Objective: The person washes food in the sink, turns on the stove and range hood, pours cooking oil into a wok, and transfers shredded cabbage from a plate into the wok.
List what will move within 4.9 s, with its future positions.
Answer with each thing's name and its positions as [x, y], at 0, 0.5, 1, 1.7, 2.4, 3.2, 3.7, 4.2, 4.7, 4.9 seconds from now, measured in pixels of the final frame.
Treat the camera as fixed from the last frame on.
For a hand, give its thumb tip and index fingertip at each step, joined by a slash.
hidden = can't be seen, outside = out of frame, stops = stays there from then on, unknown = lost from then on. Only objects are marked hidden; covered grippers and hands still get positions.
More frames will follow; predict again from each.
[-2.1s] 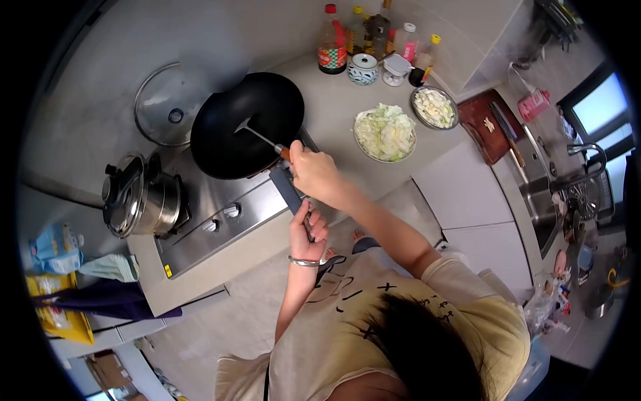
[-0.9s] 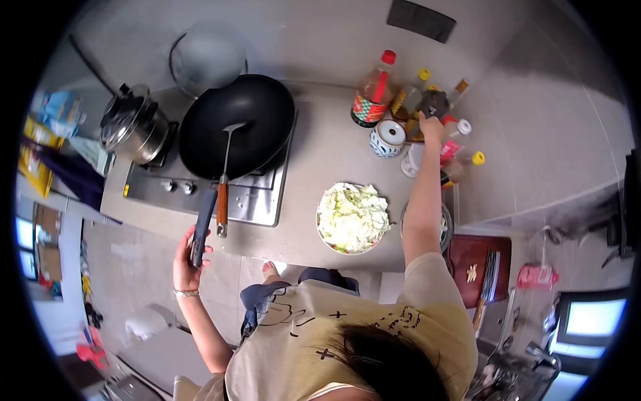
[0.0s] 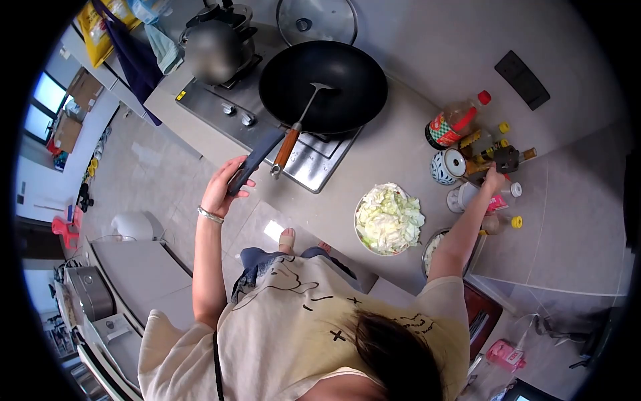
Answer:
glass oil dispenser with gray lid: [495, 163] [510, 161] [513, 139] [408, 123] [374, 121] [391, 101] [377, 64] [324, 59] [330, 80] [327, 79]
left hand: [236, 161]/[248, 158] [238, 162]/[247, 158] [237, 162]/[247, 158] [218, 168]/[230, 165] [198, 179]/[208, 176] [187, 186]/[196, 182] [179, 186]/[187, 182] [173, 192]/[181, 188] [174, 187]/[183, 184] [176, 185]/[185, 182]
right hand: [492, 161]/[491, 171] [513, 161]/[516, 173] [535, 160]/[528, 159] [436, 95]/[442, 115] [371, 80]/[393, 93] [367, 64]/[386, 71] [357, 33]/[374, 39] [301, 32]/[322, 34] [304, 56]/[329, 53] [301, 56]/[324, 53]

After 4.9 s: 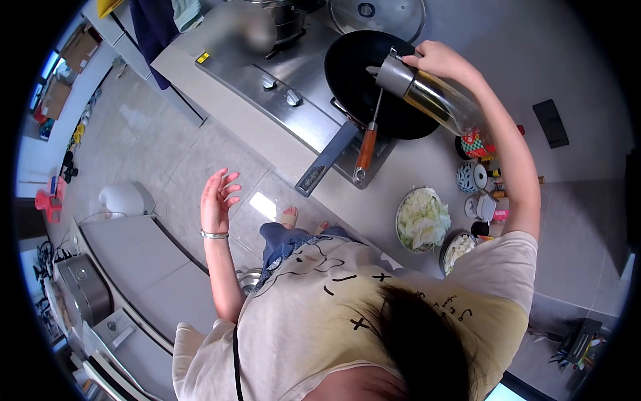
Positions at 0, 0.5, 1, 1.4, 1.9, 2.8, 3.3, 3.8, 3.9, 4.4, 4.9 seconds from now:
glass oil dispenser with gray lid: [427, 94] [418, 73] [436, 60] [473, 70] [468, 136] [461, 134] [470, 115] [538, 172] [545, 186] [528, 192] [516, 186]
left hand: [217, 174]/[226, 170] [211, 180]/[220, 175] [220, 171]/[229, 167] [233, 166]/[242, 161] [244, 166]/[253, 162] [230, 171]/[240, 165] [230, 174]/[239, 169] [249, 167]/[257, 161] [253, 168]/[261, 161] [270, 172]/[276, 168] [278, 179]/[283, 174]
right hand: [405, 60]/[422, 62] [408, 36]/[421, 42] [460, 35]/[462, 50] [514, 57]/[512, 69] [473, 100]/[477, 114] [451, 98]/[462, 101] [488, 99]/[483, 106] [549, 186]/[540, 192] [553, 200]/[546, 202] [532, 193]/[529, 194] [515, 184]/[513, 184]

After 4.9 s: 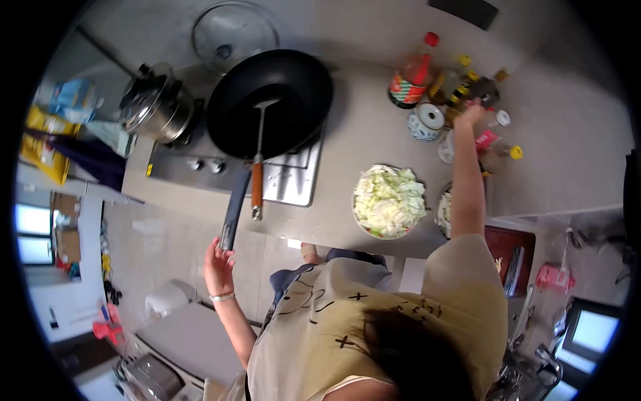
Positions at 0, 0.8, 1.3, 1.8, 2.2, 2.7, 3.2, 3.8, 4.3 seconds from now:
metal spatula with wooden handle: [258, 153] [258, 153] [258, 153] [258, 153] [269, 148] [300, 148] [296, 149] [286, 156] [305, 148]
glass oil dispenser with gray lid: [475, 99] [468, 103] [467, 103] [461, 105] stops
left hand: [210, 246]/[218, 238] [211, 241]/[218, 234] [211, 236]/[218, 229] [216, 204]/[249, 204] [231, 207]/[244, 206] [222, 210]/[225, 207] [225, 216]/[228, 212] [230, 216]/[233, 213] [223, 219]/[227, 213]
right hand: [476, 97]/[475, 99] [466, 100]/[465, 101] [467, 96]/[468, 95] [238, 212]/[260, 191] [265, 191]/[275, 162] [313, 191]/[326, 173] [307, 194]/[313, 172] [298, 199]/[299, 170] [316, 188]/[321, 166]

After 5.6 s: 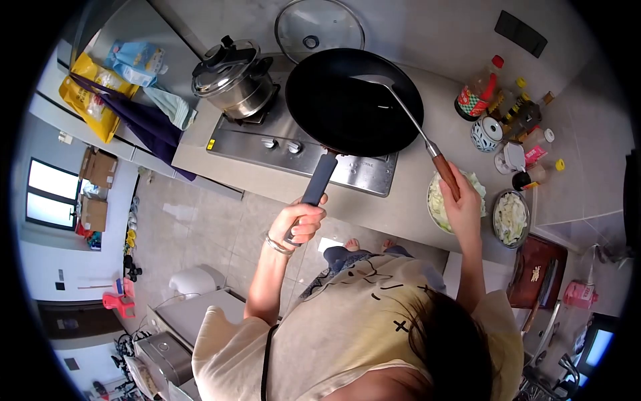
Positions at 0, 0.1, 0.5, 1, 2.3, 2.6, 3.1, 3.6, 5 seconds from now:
black wok with gray handle: [354, 103] [350, 100] [363, 84] [359, 104] [357, 96] stops
metal spatula with wooden handle: [423, 134] [423, 134] [420, 121] [421, 133] [381, 130] [378, 131] stops
left hand: [315, 209]/[322, 200] [314, 211]/[318, 202] [327, 180]/[336, 173] [303, 187]/[313, 183] [327, 187]/[337, 182] [327, 184]/[337, 181] [326, 184]/[339, 181] [326, 183]/[339, 180] [328, 193]/[342, 194]
right hand: [444, 183]/[452, 163] [445, 184]/[452, 163] [443, 175]/[451, 156] [440, 183]/[448, 165] [392, 165]/[386, 153] [388, 170]/[383, 155] [386, 173]/[381, 159] [385, 170]/[394, 149] [422, 171]/[429, 158]

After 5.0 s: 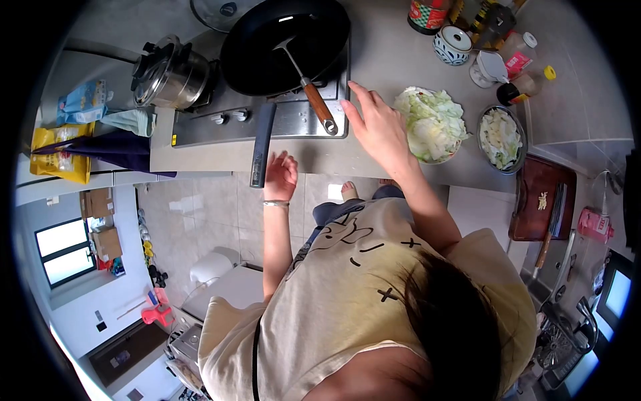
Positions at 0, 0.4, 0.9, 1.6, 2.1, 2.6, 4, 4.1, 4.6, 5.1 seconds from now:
black wok with gray handle: [284, 46] [284, 46] [284, 46] [284, 46] [284, 46] [284, 46] [272, 54] [272, 54] [275, 53] [278, 46]
metal spatula with wooden handle: [302, 78] [302, 78] [302, 78] [302, 78] [302, 78] [302, 78] [322, 79] [323, 79] [325, 83] [321, 89]
left hand: [273, 153]/[289, 150] [405, 193]/[414, 175] [373, 207]/[363, 212] [319, 280]/[323, 268] [332, 261]/[333, 257] [325, 231]/[321, 228] [231, 153]/[236, 152] [228, 153]/[234, 151] [240, 159]/[245, 155] [260, 160]/[261, 152]
right hand: [347, 104]/[357, 86] [375, 111]/[381, 94] [383, 142]/[385, 132] [383, 261]/[386, 260] [380, 250]/[381, 244] [337, 175]/[343, 165] [336, 124]/[349, 110] [339, 125]/[352, 112] [344, 129]/[355, 117] [339, 136]/[351, 122]

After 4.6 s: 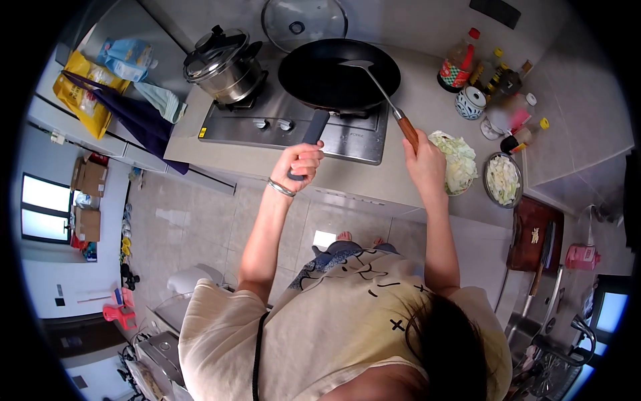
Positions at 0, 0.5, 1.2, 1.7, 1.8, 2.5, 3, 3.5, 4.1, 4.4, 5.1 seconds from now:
black wok with gray handle: [340, 76] [340, 72] [344, 72] [326, 61] [324, 54] [352, 73] stops
metal spatula with wooden handle: [393, 106] [388, 110] [383, 103] [385, 107] [385, 104] [396, 104] [385, 111] [367, 109] [337, 115] [337, 115] [319, 120]
left hand: [313, 145]/[319, 142] [321, 156]/[324, 149] [313, 136]/[318, 134] [295, 161]/[302, 154] [296, 162]/[299, 155] [304, 140]/[313, 138] [310, 149]/[316, 145] [322, 152]/[329, 148] [335, 135]/[336, 156] [336, 138]/[331, 158] [329, 143]/[329, 153]
right hand: [408, 141]/[416, 134] [404, 145]/[411, 138] [401, 142]/[409, 132] [401, 149]/[410, 138] [402, 147]/[411, 136] [409, 146]/[419, 136] [398, 149]/[408, 137] [373, 147]/[374, 122] [325, 160]/[334, 155] [321, 167]/[332, 160] [391, 185]/[390, 181]

